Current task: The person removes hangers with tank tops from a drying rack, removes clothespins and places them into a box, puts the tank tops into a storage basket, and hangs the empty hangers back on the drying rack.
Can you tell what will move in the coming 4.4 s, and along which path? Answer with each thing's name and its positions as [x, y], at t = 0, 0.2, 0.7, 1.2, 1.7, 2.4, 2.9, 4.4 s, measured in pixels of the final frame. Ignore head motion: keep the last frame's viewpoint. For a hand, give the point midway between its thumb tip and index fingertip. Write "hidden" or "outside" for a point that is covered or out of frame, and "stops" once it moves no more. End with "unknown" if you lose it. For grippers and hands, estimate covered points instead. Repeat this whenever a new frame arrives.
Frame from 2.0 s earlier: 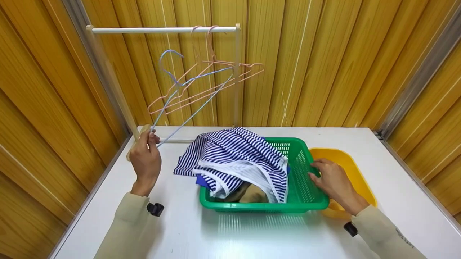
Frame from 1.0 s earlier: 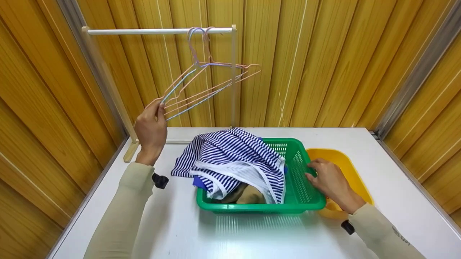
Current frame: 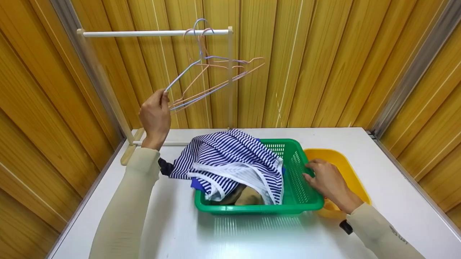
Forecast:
light blue wire hanger: [205, 74] [204, 75] [197, 78] [195, 76] [202, 72] [211, 80] stops
left hand: [171, 95] [170, 95] [158, 99] [156, 100] [167, 92] [179, 95] [180, 98] [203, 162]

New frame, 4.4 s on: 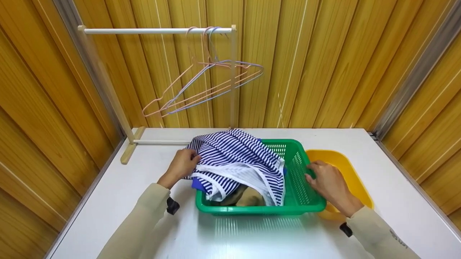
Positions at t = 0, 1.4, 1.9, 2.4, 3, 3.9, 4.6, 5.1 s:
navy and white striped tank top: [233, 163] [237, 166] [237, 167] [236, 167] [236, 168] [236, 166] [248, 172] [245, 174]
left hand: [204, 161] [243, 174] [238, 173] [217, 160] [212, 161] [208, 140] [254, 154] [240, 183]

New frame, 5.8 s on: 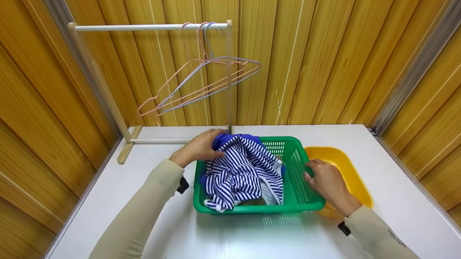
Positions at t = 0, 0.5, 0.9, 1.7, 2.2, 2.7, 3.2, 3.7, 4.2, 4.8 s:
navy and white striped tank top: [241, 173] [241, 174] [242, 173] [249, 182] stops
royal blue tank top: [232, 140] [232, 140] [232, 140] [232, 140] [232, 140] [241, 149] [241, 150] [241, 148] [241, 146] [256, 158]
left hand: [230, 146] [224, 150] [229, 151] [252, 180] [249, 175] [242, 145] [242, 143] [241, 138] [242, 130] [257, 164]

